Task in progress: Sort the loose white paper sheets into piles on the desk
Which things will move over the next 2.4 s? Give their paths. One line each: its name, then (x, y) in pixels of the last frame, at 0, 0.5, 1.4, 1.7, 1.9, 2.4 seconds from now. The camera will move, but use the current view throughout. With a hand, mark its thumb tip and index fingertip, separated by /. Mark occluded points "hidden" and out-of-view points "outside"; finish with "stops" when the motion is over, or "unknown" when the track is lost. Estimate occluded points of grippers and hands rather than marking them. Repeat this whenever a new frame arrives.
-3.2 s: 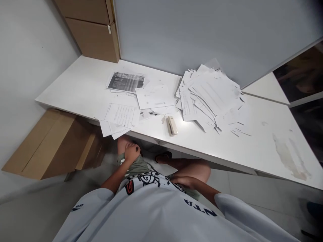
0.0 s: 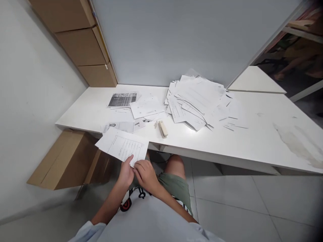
white paper sheet with printed table: (123, 146) (156, 151) (216, 141) (180, 158) (168, 158) (164, 144)
left hand: (133, 155)/(134, 150) (162, 160)/(154, 150) (188, 139)/(192, 138) (158, 157)/(152, 148) (149, 157)/(143, 148) (151, 133)/(150, 129)
right hand: (136, 172)/(133, 169) (181, 159)/(180, 155) (229, 143)/(229, 143) (199, 156)/(197, 153) (185, 154)/(186, 145) (181, 137)/(178, 133)

